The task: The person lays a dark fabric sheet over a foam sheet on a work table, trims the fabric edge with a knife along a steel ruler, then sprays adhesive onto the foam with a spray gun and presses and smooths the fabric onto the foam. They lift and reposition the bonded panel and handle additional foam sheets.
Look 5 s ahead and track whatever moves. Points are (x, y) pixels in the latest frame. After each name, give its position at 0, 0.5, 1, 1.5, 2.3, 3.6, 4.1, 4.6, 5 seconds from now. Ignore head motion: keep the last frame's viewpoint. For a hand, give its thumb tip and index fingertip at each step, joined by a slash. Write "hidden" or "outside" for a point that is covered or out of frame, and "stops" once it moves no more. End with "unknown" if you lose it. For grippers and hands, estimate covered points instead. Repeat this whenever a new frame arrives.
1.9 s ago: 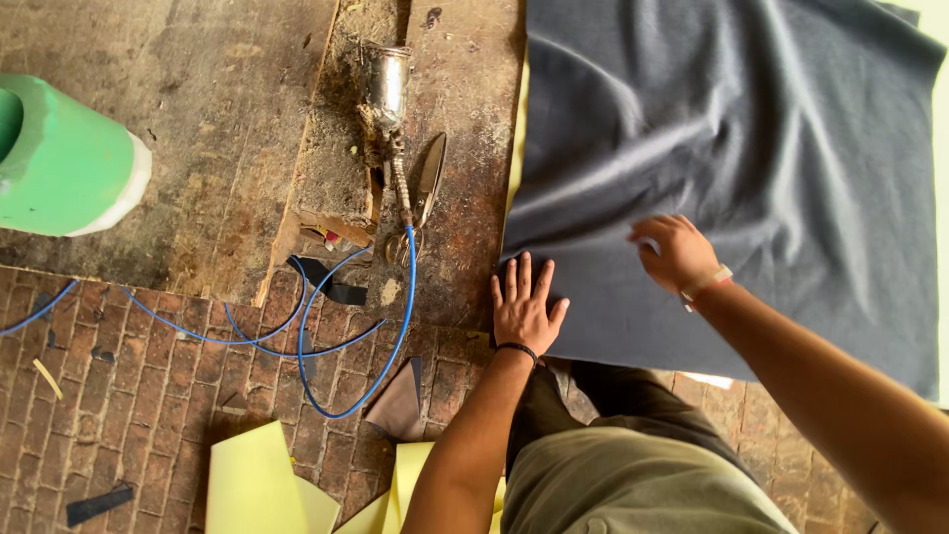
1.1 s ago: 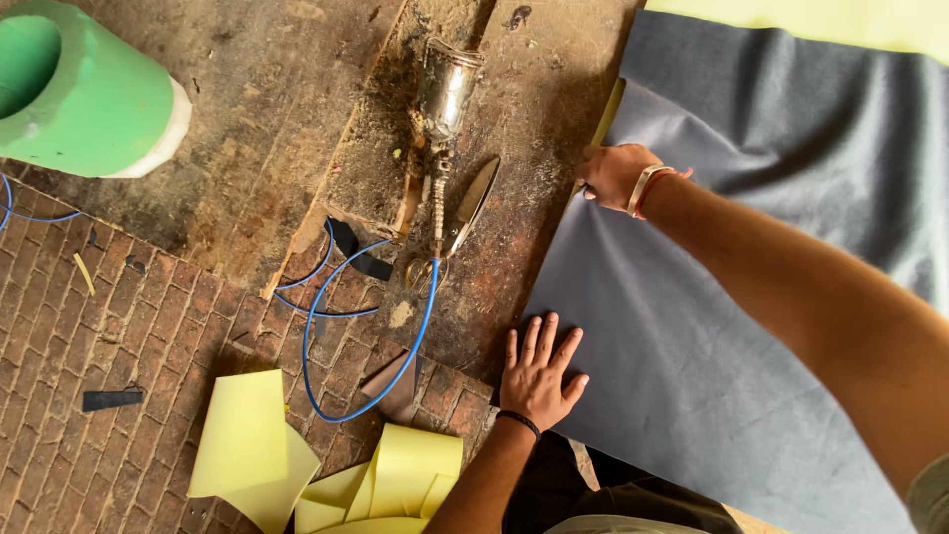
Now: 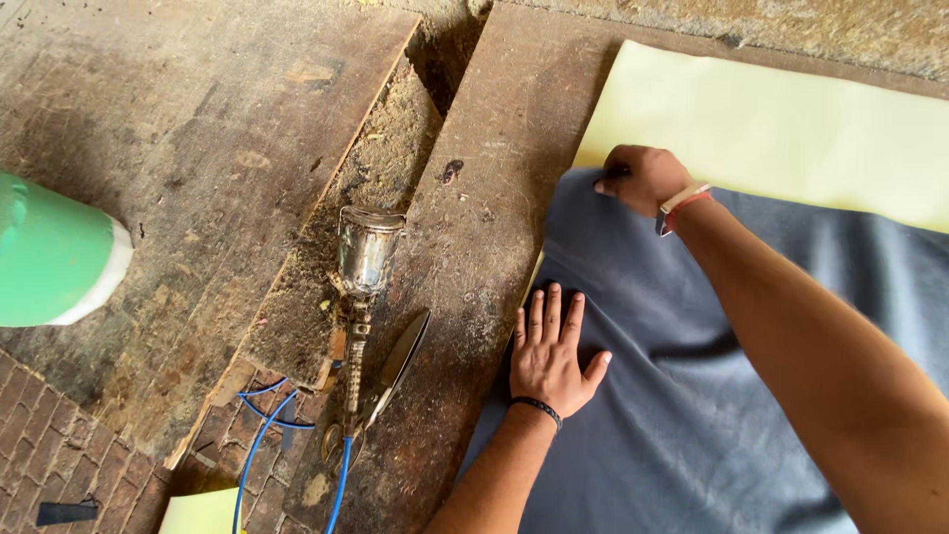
dark fabric sheet: (741, 430) (715, 401) (725, 426) (743, 450) (763, 473) (719, 493) (737, 474) (775, 493) (775, 493)
left hand: (606, 352)/(575, 290) (571, 327)/(532, 289) (547, 287)/(548, 271) (665, 244)/(648, 188) (723, 376)/(713, 333) (850, 315)/(849, 252) unknown
right hand: (597, 188)/(607, 175) (611, 166)/(623, 156) (608, 172)/(620, 161) (766, 230)/(781, 205) (813, 226)/(842, 226) outside outside outside outside

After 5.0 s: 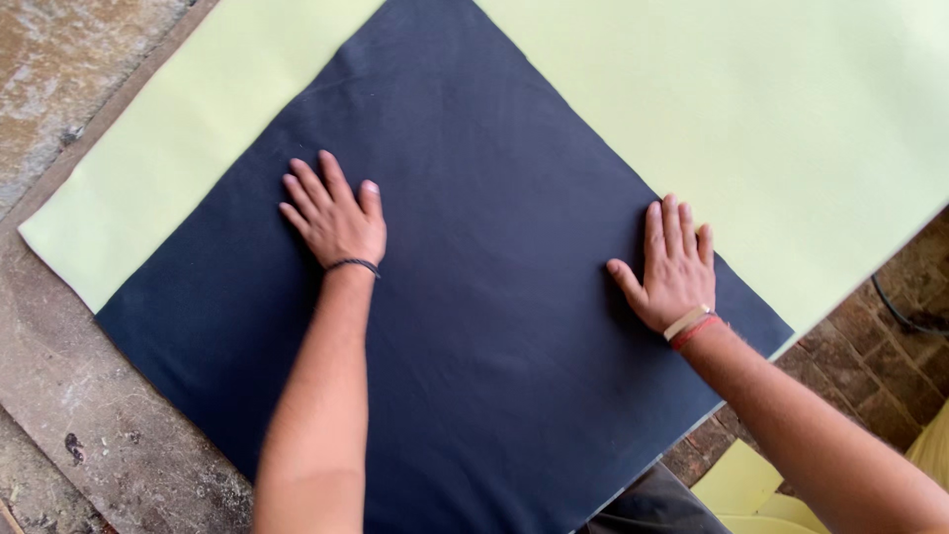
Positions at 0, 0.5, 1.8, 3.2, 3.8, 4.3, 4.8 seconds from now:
dark fabric sheet: (452, 304) (452, 304) (452, 304) (452, 304) (452, 304) (411, 265) (380, 260)
large yellow foam sheet: (756, 104) (756, 104) (756, 104) (756, 104) (756, 104) (709, 104) (640, 104)
left hand: (367, 175)/(317, 143) (392, 372)/(341, 355) (491, 452)/(444, 418) outside outside/(323, 533) (338, 533)/(369, 499) outside
right hand: (606, 258)/(656, 197) (678, 319)/(737, 267) (660, 472)/(656, 450) (539, 383)/(507, 346) outside outside/(394, 522) (398, 505)/(408, 466)

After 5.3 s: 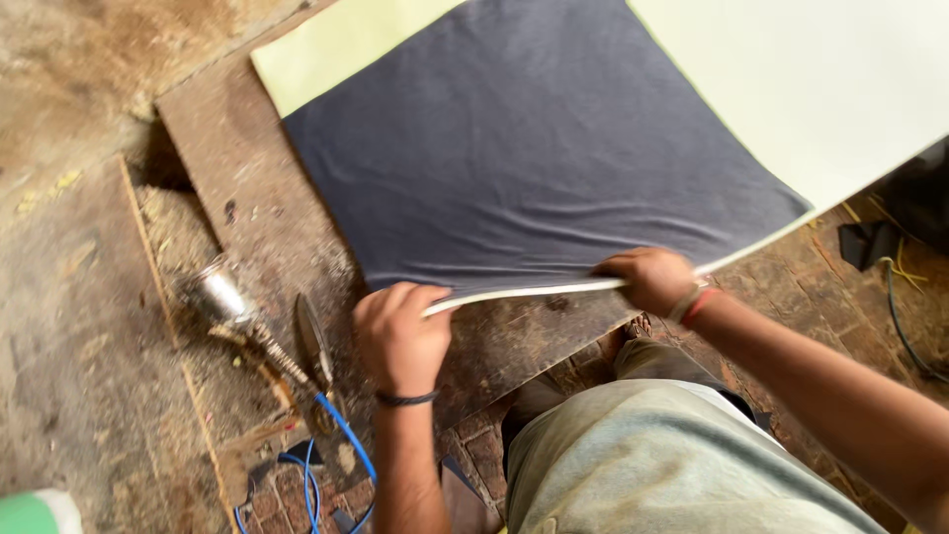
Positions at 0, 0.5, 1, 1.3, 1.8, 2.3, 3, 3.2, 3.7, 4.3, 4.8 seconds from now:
dark fabric sheet: (534, 148) (508, 131) (532, 161) (549, 122) (567, 126) (555, 168) (495, 175) stops
large yellow foam sheet: (793, 82) outside outside outside outside (853, 33) (765, 57) stops
steel ruler: hidden outside outside outside (921, 90) outside (738, 41) (666, 13) outside outside (646, 28)
left hand: (447, 301)/(440, 296) (434, 325)/(385, 311) (774, 144)/(756, 125) (748, 109)/(740, 96) (746, 128)/(735, 114) (759, 226)/(761, 210) (561, 161)/(518, 149) (544, 101)/(505, 84) outside outside (592, 16)/outside
right hand: (608, 276)/(587, 272) (784, 80)/(793, 62) (763, 126)/(761, 118) (910, 133)/(923, 120) (917, 110)/(926, 108) (899, 244)/(890, 239) (759, 105)/(759, 117) (687, 76)/(687, 89) (635, 14)/(631, 1) (630, 11)/(624, 3) (685, 93)/(680, 76)

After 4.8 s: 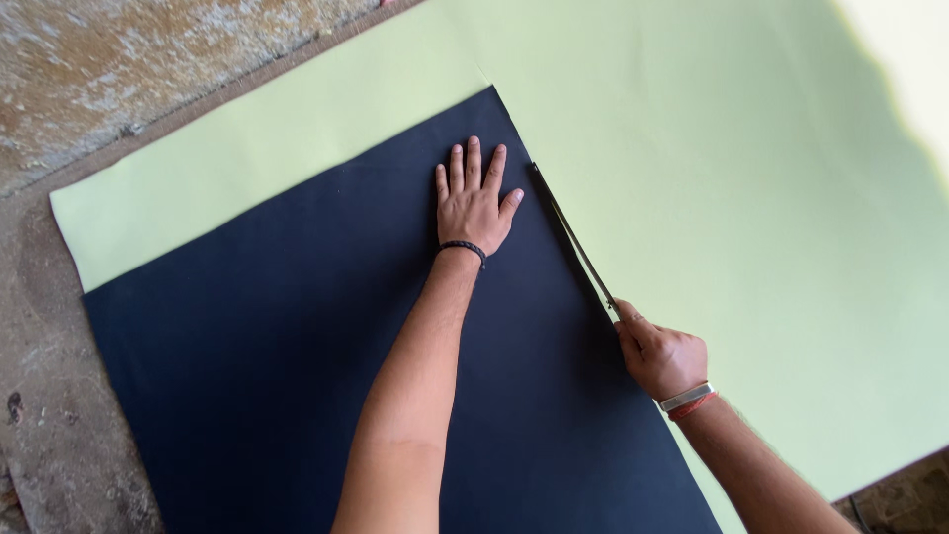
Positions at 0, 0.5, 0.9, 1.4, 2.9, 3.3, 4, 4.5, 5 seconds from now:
steel ruler: (575, 245) (647, 384) (709, 505) outside (141, 230) (163, 225) (336, 142) (425, 94) (561, 22)
left hand: (519, 188)/(500, 140) (630, 449)/(602, 392) outside/(646, 478) outside/(645, 490) (163, 262)/(103, 263) (163, 264)/(103, 263) (262, 254)/(196, 245) (454, 168)/(388, 147) (441, 178)/(382, 155)
right hand: (619, 325)/(616, 300) (683, 452)/(680, 426) outside outside (213, 196)/(212, 190) (235, 187)/(227, 181) (411, 99)/(399, 100) (509, 49)/(487, 54) outside

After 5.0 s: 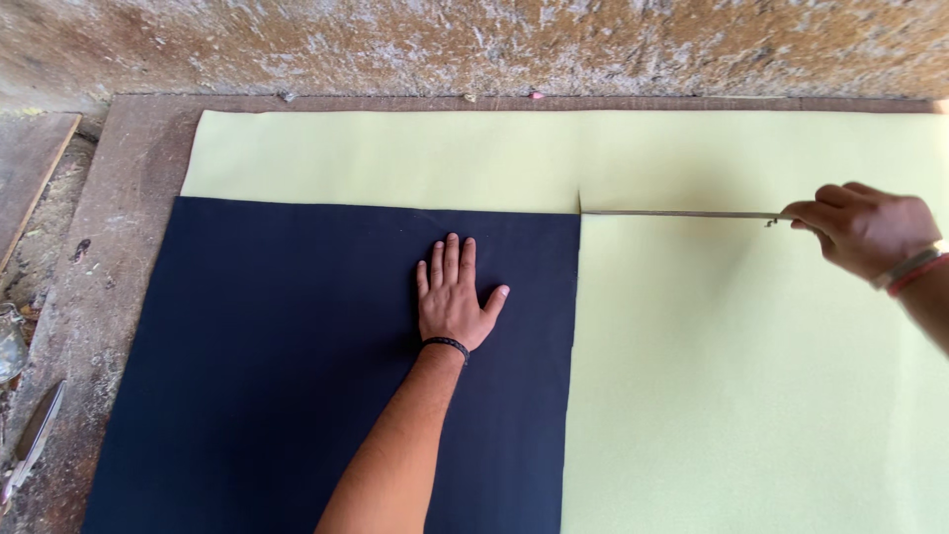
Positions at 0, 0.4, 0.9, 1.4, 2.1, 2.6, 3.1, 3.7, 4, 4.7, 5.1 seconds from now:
dark fabric sheet: (341, 393) (341, 393) (341, 393) (341, 393) (335, 441) (342, 444) (353, 443) (455, 443) (454, 426) stops
steel ruler: (694, 215) (732, 335) (689, 372) stops
metal spray gun: (10, 363) (10, 363) (10, 363) (10, 363) (10, 363) (10, 363) (10, 363) (10, 363) (10, 363) outside (74, 337)
left hand: (504, 287)/(465, 240) (510, 301)/(473, 259) outside/(479, 515) outside/(172, 502) outside outside outside outside outside (26, 472)/(21, 460) (73, 404)/(84, 397)
right hand: (808, 213)/(796, 212) (735, 413)/(743, 402) (547, 504)/(539, 493) outside outside outside outside outside outside/(451, 532) (173, 512)/(181, 497) outside/(152, 519)

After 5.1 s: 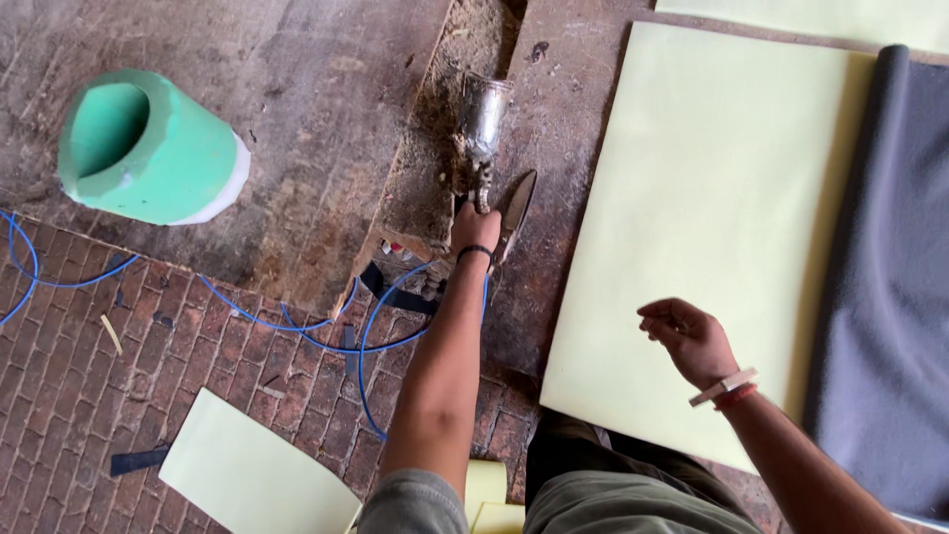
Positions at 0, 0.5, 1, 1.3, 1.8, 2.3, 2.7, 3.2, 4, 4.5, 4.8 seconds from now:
metal spray gun: (480, 153) (605, 146) (821, 150) (793, 148) (809, 68) outside outside outside (824, 400) (908, 363) outside
blue air hose: (371, 415) (389, 419) (626, 399) (676, 414) (632, 417) (671, 392) (743, 419) (715, 524) outside outside (695, 495)
left hand: (488, 214)/(481, 211) (590, 260)/(582, 238) (635, 421)/(625, 426) (682, 434)/(664, 434) (604, 444)/(589, 450) (629, 412)/(615, 420) (703, 435)/(682, 435) (694, 525)/(673, 505) outside outside/(645, 532) (665, 504)/(644, 485)
right hand: (646, 322)/(640, 311) (575, 266)/(604, 206) (759, 199)/(758, 181) (761, 194)/(753, 191) (770, 122)/(768, 117) (906, 81)/(907, 74) outside outside/(934, 354) (806, 468)/(805, 412) (878, 420)/(864, 388) outside

